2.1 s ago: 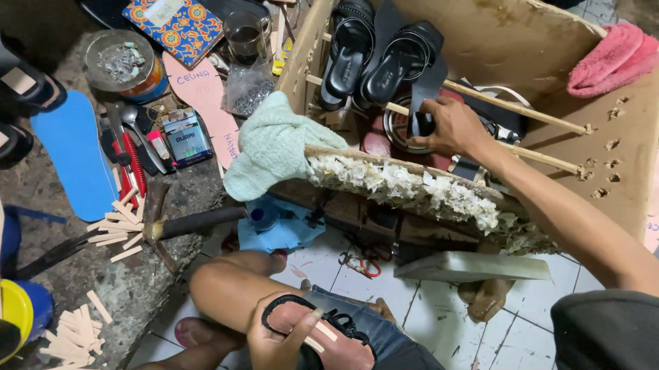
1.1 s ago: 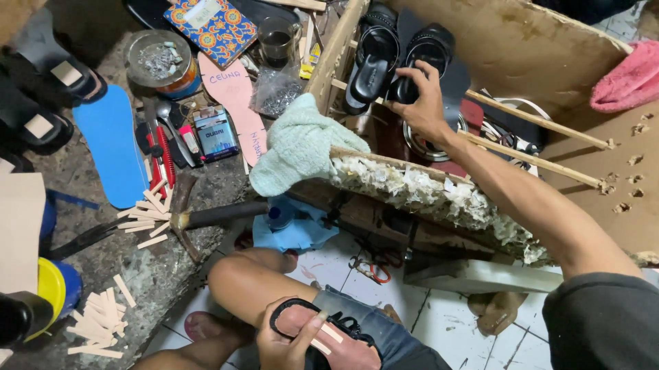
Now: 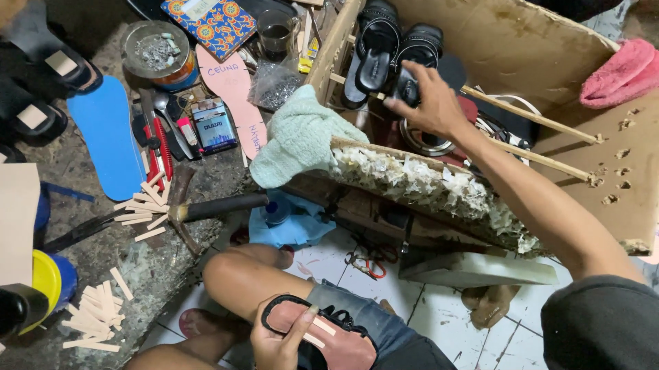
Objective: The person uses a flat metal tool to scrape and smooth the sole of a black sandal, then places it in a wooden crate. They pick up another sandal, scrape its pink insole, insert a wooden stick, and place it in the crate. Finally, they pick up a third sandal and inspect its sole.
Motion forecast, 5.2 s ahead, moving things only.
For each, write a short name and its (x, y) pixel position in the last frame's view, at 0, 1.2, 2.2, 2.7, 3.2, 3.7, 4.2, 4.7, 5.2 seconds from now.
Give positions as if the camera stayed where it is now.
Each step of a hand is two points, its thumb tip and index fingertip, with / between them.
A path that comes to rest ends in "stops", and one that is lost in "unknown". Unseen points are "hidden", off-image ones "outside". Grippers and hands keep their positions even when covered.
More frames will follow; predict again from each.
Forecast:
black strappy sandal with pink insole: (319, 332) outside outside outside outside outside outside outside outside
black outsole with block heel: (449, 74) (507, 118) outside outside outside outside outside outside outside
black wide-strap sandal: (415, 62) (408, 78) hidden hidden hidden hidden hidden hidden hidden
left hand: (312, 308)/(294, 302) (252, 356)/(225, 356) outside outside outside outside outside outside outside
right hand: (391, 101)/(405, 66) (500, 130)/(519, 78) (294, 365)/(272, 319) outside/(294, 343) outside outside outside outside outside

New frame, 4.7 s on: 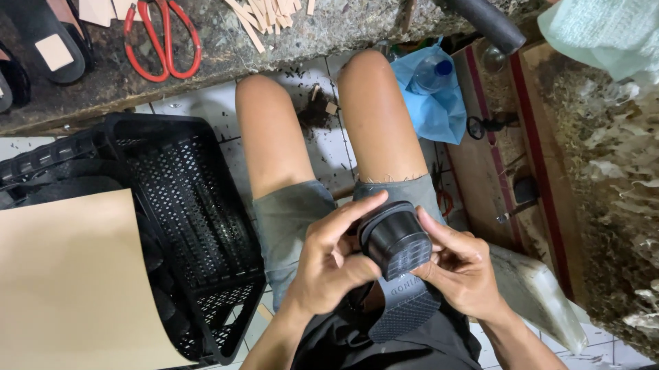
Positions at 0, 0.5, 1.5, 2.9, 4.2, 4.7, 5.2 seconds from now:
black strappy sandal with pink insole: (369, 263) (373, 264) (380, 251) (396, 223) (394, 220) (372, 226) (370, 230)
black outsole with block heel: (399, 267) (399, 270) (374, 265) (410, 242) (406, 235) (381, 244) (377, 241)
left hand: (374, 262)/(385, 200) (396, 264)/(379, 210) (345, 257)/(330, 217) (379, 270)/(366, 248) (380, 261)/(353, 260) (359, 253)/(351, 229) (358, 252)/(348, 237)
right hand: (409, 266)/(419, 212) (407, 271)/(415, 221) (406, 308)/(398, 222) (388, 238)/(407, 242) (407, 239)/(415, 222) (392, 240)/(396, 222) (387, 237)/(392, 224)

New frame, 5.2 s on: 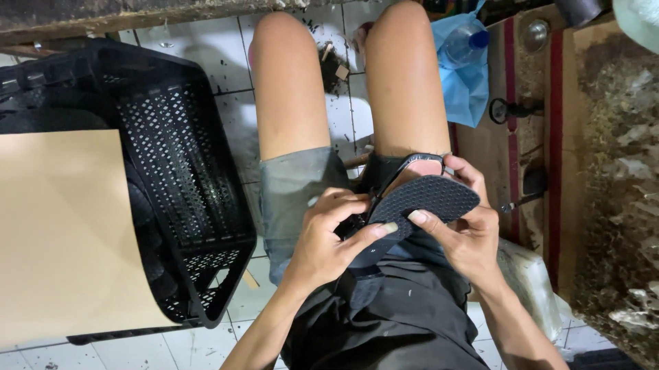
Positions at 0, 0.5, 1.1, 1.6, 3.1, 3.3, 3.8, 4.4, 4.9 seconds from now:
black strappy sandal with pink insole: (399, 206) (408, 208) (399, 230) (398, 238) (395, 235) (391, 237) (380, 241) (363, 225) (346, 207)
black outsole with block heel: (407, 218) (413, 224) (396, 246) (395, 242) (394, 238) (390, 241) (380, 243) (363, 225) (343, 207)
left hand: (387, 228)/(374, 211) (388, 234)/(369, 208) (368, 224)/(360, 234) (374, 218)/(363, 233) (384, 217)/(376, 213) (385, 211)/(369, 193) (369, 203)/(366, 209) (342, 202)/(336, 216) (310, 209)/(299, 232)
right hand: (416, 215)/(423, 201) (420, 225)/(432, 208) (443, 220)/(449, 220) (436, 215)/(449, 219) (437, 202)/(447, 186) (434, 207)/(445, 188) (410, 184)/(405, 169) (382, 176)/(387, 169) (362, 234)/(385, 203)

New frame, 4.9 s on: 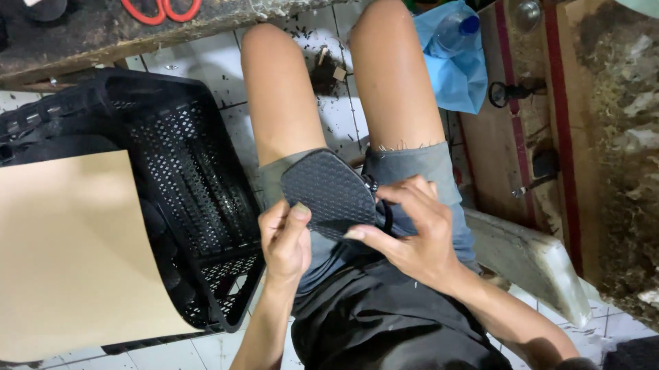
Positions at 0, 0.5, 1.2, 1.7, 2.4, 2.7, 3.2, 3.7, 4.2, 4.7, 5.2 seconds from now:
black strappy sandal with pink insole: (338, 203) (345, 205) (340, 205) (334, 211) (353, 199) (364, 197) (369, 193) (372, 196) (376, 201) (379, 202) (383, 202)
black outsole with block heel: (335, 203) (341, 205) (336, 207) (329, 212) (355, 211) (366, 209) (369, 207) (375, 209) (390, 208) (399, 207) (406, 207)
left hand: (306, 209)/(297, 232) (320, 208)/(313, 229) (324, 216)/(324, 206) (315, 228)/(311, 222) (344, 212)/(348, 198) (361, 213)/(360, 190) (360, 208)/(361, 201) (367, 209)/(369, 197) (370, 210)/(375, 198) (384, 214)/(384, 211) (386, 211)/(386, 214)
right hand: (352, 228)/(373, 196) (369, 201)/(378, 200) (357, 238)/(369, 203) (351, 231)/(361, 209) (372, 212)/(367, 197) (380, 205)/(376, 204) (380, 197)/(382, 208) (389, 200)/(389, 210) (408, 227)/(410, 192) (420, 227)/(426, 185) (426, 226)/(433, 190)

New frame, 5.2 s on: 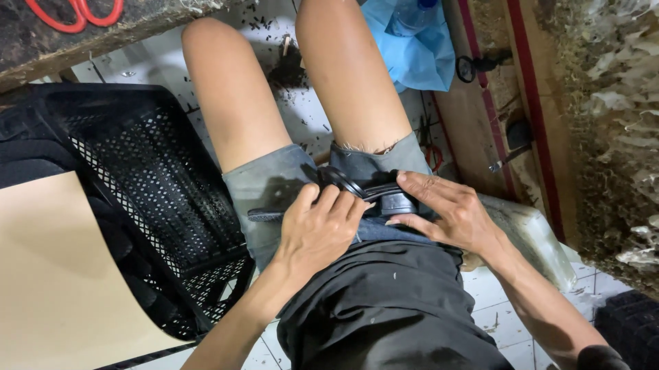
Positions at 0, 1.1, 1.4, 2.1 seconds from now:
black strappy sandal with pink insole: (345, 195) (333, 194) (385, 105) (419, 104)
black outsole with block heel: (369, 198) (340, 205) (389, 105) (430, 105)
left hand: (347, 205)/(349, 208) (345, 204)/(345, 206) (372, 238)/(319, 200) (394, 227)/(345, 197)
right hand: (392, 214)/(394, 177) (374, 214)/(367, 185) (411, 197)/(405, 154) (408, 209)/(395, 172)

